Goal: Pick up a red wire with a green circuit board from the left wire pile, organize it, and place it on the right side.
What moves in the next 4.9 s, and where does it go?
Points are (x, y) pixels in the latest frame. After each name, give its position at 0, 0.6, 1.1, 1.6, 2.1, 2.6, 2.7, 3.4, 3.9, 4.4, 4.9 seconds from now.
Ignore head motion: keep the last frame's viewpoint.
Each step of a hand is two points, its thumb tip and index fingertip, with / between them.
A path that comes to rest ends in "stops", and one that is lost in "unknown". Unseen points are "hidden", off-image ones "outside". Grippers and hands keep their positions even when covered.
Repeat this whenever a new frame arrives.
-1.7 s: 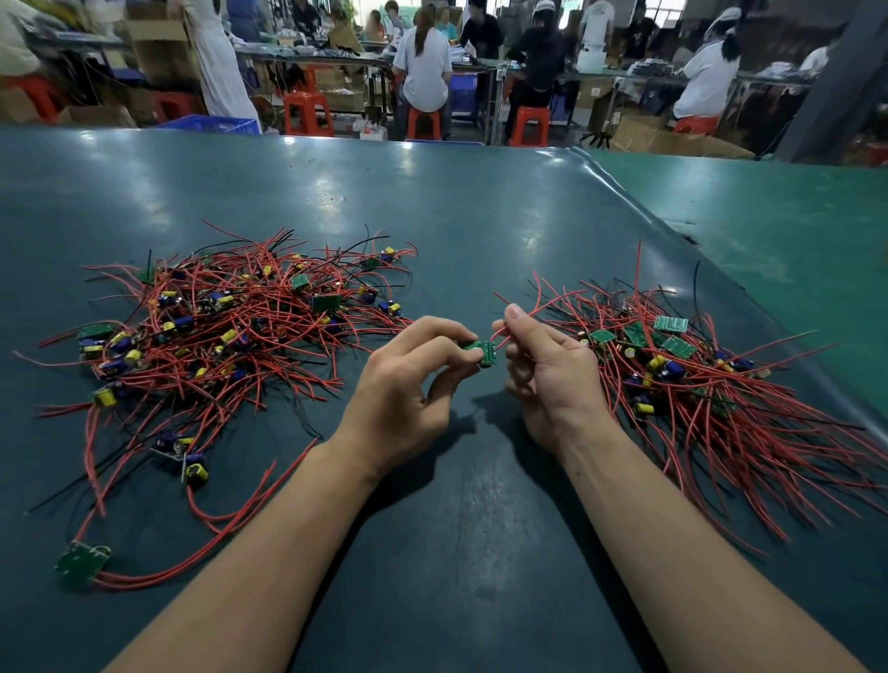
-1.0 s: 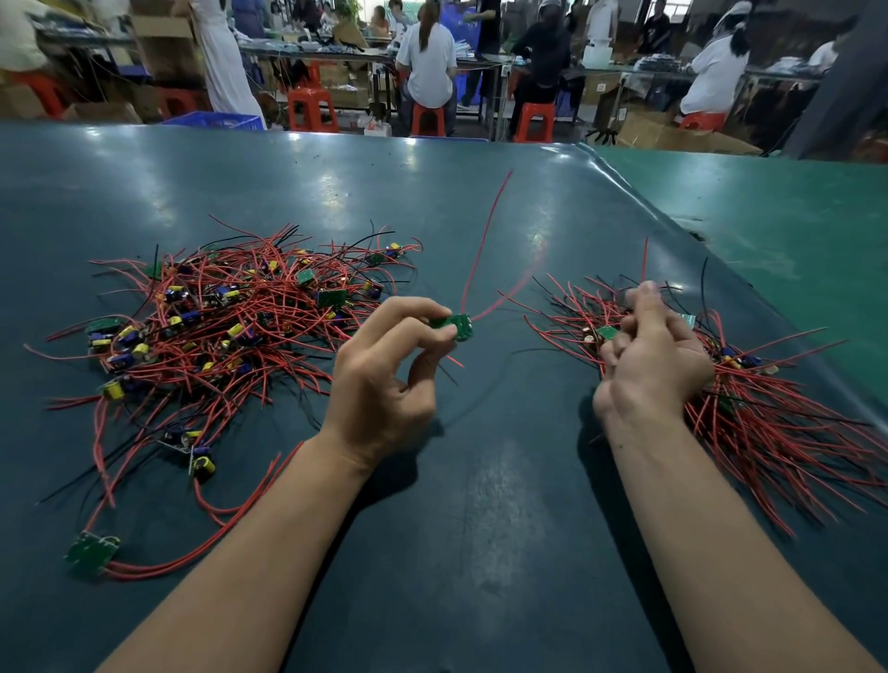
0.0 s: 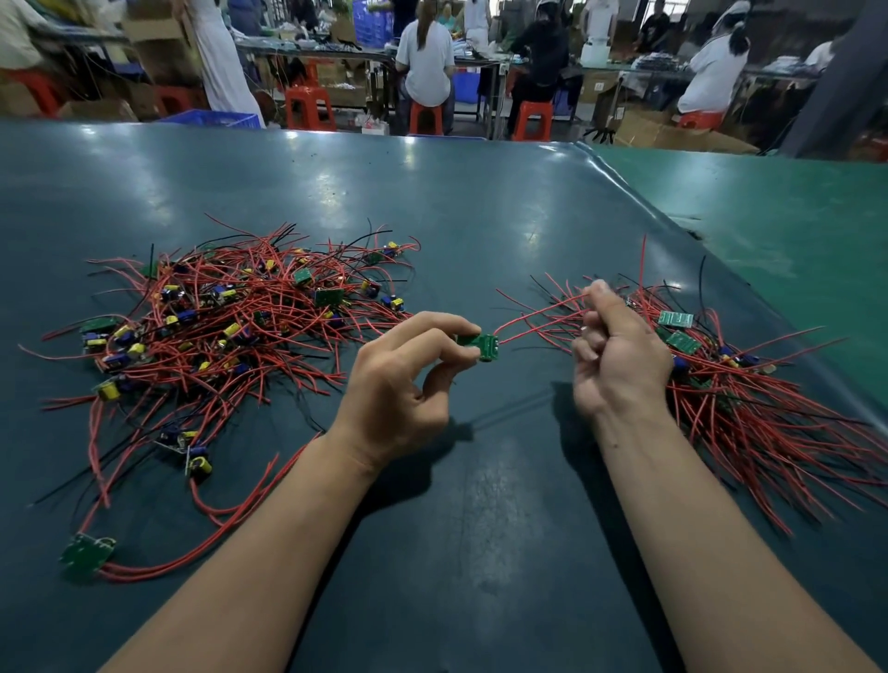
green circuit board with red wires: (483, 347) (472, 314) (640, 336) stops
green circuit board with red wires: hidden hidden hidden hidden hidden hidden hidden (471, 344) (494, 326) (443, 318) (445, 313)
left hand: (458, 352)/(463, 359) (449, 335)/(469, 320) (335, 334)/(305, 297) (281, 327)/(248, 303) (288, 308)/(262, 263) (298, 348)/(275, 335) (311, 353)/(287, 343) (451, 350)/(473, 320) (442, 340)/(445, 339) (452, 331)/(453, 310) (439, 318)/(456, 311)
right hand: (580, 288)/(583, 298) (484, 313)/(471, 343) (610, 303)/(581, 324) (570, 302)/(544, 318) (556, 300)/(535, 318) (551, 304)/(529, 318) (555, 303)/(533, 319) (488, 306)/(458, 323) (501, 308)/(502, 309) (472, 336)/(468, 316) (509, 302)/(500, 310)

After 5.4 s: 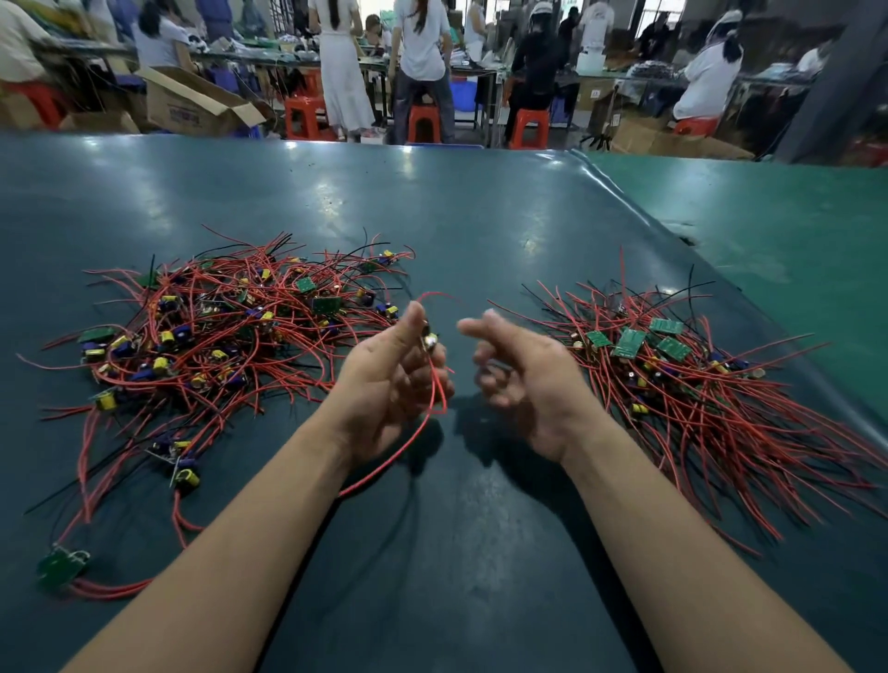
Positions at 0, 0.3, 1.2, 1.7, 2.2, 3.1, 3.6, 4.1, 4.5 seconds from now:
green circuit board with red wires: (427, 339) (451, 369) (450, 387) (445, 402) (442, 347) (422, 327) (438, 335) (461, 342) (462, 349)
left hand: (418, 308)/(436, 336) (454, 338)/(460, 364) (472, 364)/(477, 394) (466, 383)/(462, 418) (437, 321)/(473, 348) (412, 300)/(443, 320) (450, 331)/(434, 341) (460, 333)/(442, 359) (461, 340)/(439, 366)
right hand: (495, 311)/(468, 333) (459, 347)/(450, 354) (519, 306)/(519, 323) (539, 302)/(521, 324) (496, 309)/(466, 337) (492, 328)/(489, 325) (464, 328)/(450, 326) (533, 299)/(514, 309) (554, 301)/(543, 307)

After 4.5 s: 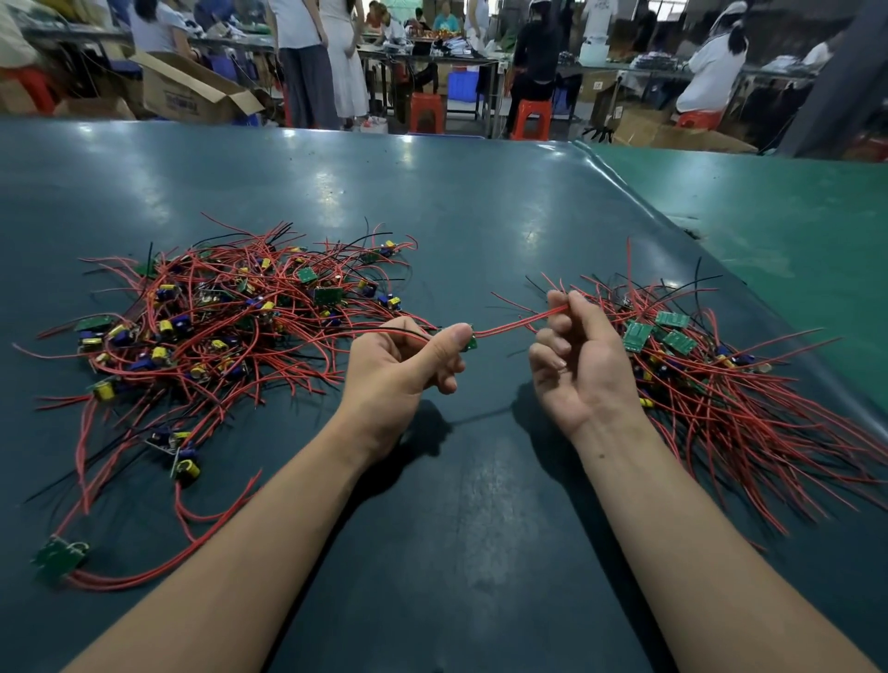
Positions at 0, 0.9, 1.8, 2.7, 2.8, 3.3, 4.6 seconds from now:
green circuit board with red wires: (466, 341) (461, 334) (668, 335) stops
green circuit board with red wires: hidden hidden hidden (266, 283) (301, 278) (461, 325) (460, 332)
left hand: (467, 332)/(444, 358) (454, 319)/(428, 352) (349, 330)/(340, 307) (263, 279)/(252, 262) (294, 268)/(287, 257) (447, 337)/(445, 312) (457, 343)/(458, 322)
right hand: (560, 294)/(549, 299) (453, 337)/(437, 381) (597, 291)/(553, 318) (546, 299)/(518, 328) (532, 299)/(508, 328) (482, 315)/(473, 320) (493, 314)/(482, 313)

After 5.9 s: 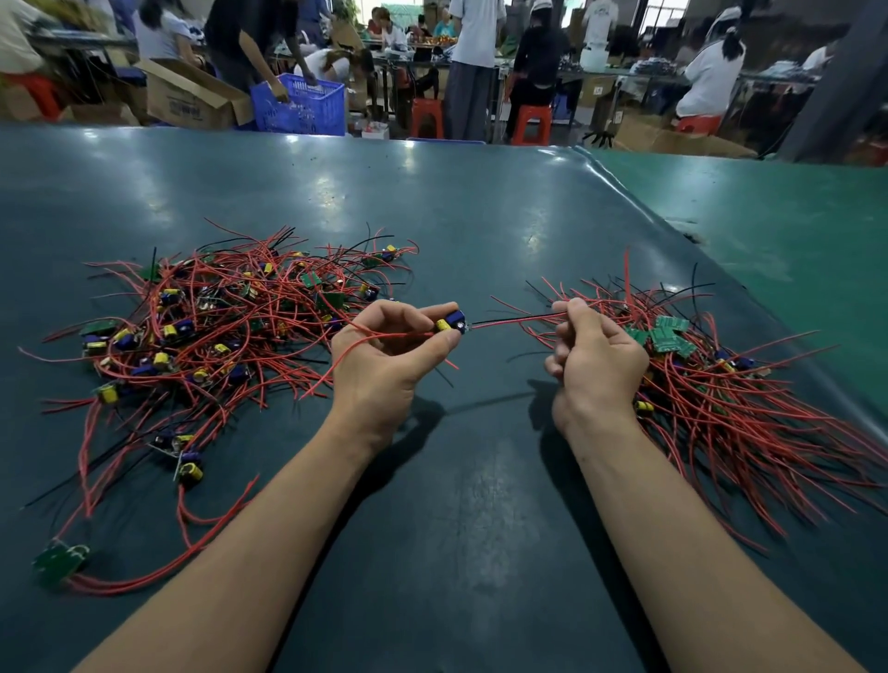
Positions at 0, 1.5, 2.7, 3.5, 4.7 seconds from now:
green circuit board with red wires: (451, 323) (437, 394) (415, 360) (631, 332) (623, 339)
left hand: (452, 339)/(427, 332) (464, 376)/(467, 401) (433, 340)/(456, 348) (323, 300)/(319, 297) (266, 354)/(250, 320)
right hand: (571, 302)/(553, 307) (523, 303)/(511, 325) (507, 303)/(493, 342) (587, 311)/(598, 323) (522, 313)/(509, 324)

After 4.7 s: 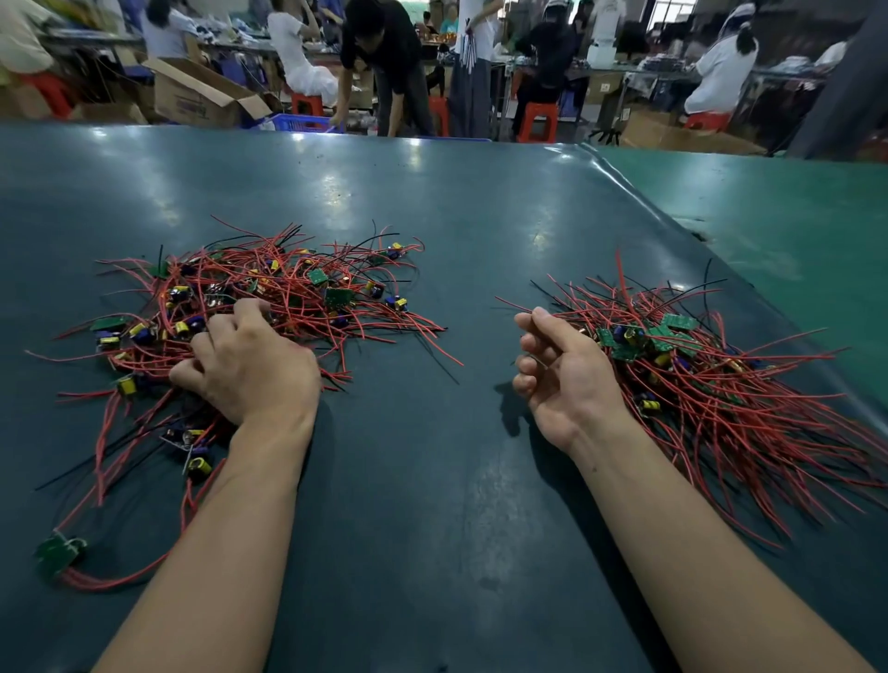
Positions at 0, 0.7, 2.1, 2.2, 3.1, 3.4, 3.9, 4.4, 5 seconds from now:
green circuit board with red wires: hidden (385, 298) (461, 338) (455, 327) (449, 328) (431, 321) (393, 304) (462, 353) (472, 378)
left hand: (275, 351)/(259, 316) (389, 295)/(388, 279) (466, 340)/(461, 336) (451, 328)/(449, 323) (456, 346)/(448, 338) (430, 332)/(424, 326) (388, 291)/(380, 295) (481, 352)/(484, 359) (488, 389)/(457, 402)
right hand: (529, 310)/(516, 321) (490, 321)/(478, 334) (465, 342)/(480, 336) (485, 325)/(500, 321) (529, 301)/(531, 307) (595, 292)/(593, 304) (574, 292)/(562, 302) (474, 330)/(461, 335) (534, 305)/(536, 314)

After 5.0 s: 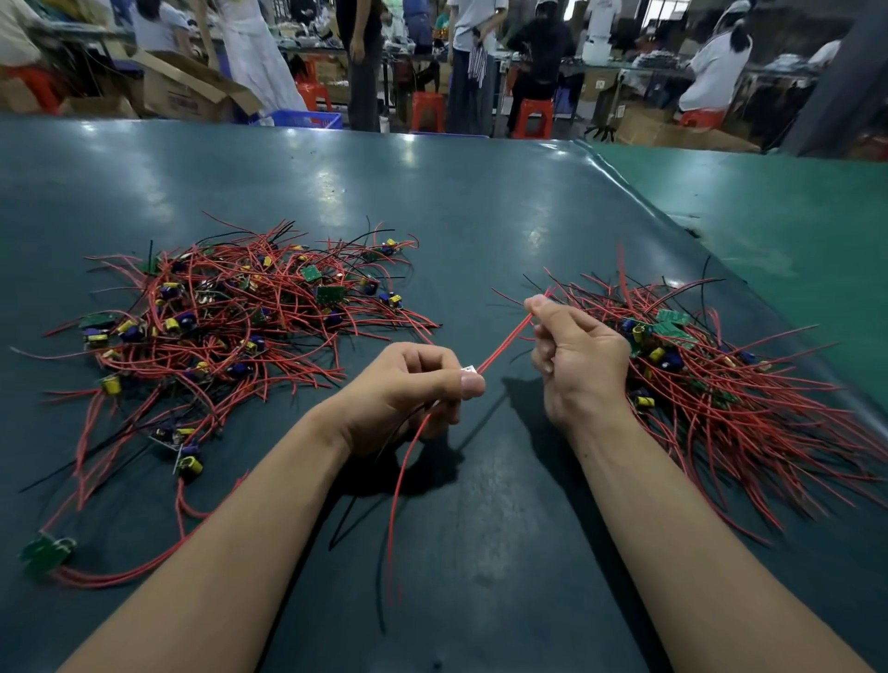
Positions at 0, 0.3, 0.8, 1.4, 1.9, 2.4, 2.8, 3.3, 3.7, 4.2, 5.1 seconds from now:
green circuit board with red wires: (466, 375) (459, 380) (458, 340) (680, 338) stops
green circuit board with red wires: hidden hidden hidden hidden hidden hidden (299, 292) (476, 339) (444, 328) (430, 323) (446, 330)
left hand: (481, 385)/(450, 399) (480, 391)/(468, 397) (446, 327)/(469, 326) (361, 321)/(374, 299) (282, 325)/(258, 307) (266, 315)/(246, 315) (316, 268)/(301, 264) (483, 350)/(482, 332) (458, 325)/(469, 360) (435, 307)/(441, 325) (466, 343)/(444, 331)
right hand: (528, 301)/(530, 309) (581, 289)/(578, 304) (444, 351)/(445, 373) (618, 303)/(578, 317) (573, 301)/(542, 321) (560, 303)/(531, 325) (550, 302)/(525, 325) (470, 333)/(469, 325) (531, 290)/(520, 313) (496, 335)/(473, 315) (462, 326)/(453, 324)

